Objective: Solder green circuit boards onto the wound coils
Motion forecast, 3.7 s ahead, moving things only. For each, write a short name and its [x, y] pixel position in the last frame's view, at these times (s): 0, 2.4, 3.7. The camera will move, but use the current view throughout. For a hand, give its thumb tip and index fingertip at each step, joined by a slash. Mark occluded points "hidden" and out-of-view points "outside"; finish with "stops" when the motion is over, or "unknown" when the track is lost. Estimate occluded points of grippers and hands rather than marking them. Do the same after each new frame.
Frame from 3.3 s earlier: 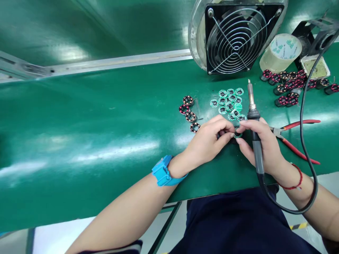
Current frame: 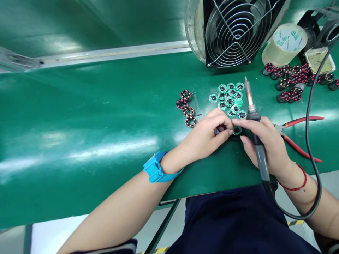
soldering iron with black and grey handle: [256, 134] [330, 75] [251, 126]
left hand: [231, 131]/[231, 135] [223, 129]/[226, 134] [227, 131]/[230, 135]
right hand: [242, 138]/[233, 123] [312, 84]/[323, 56] [236, 136]/[233, 118]

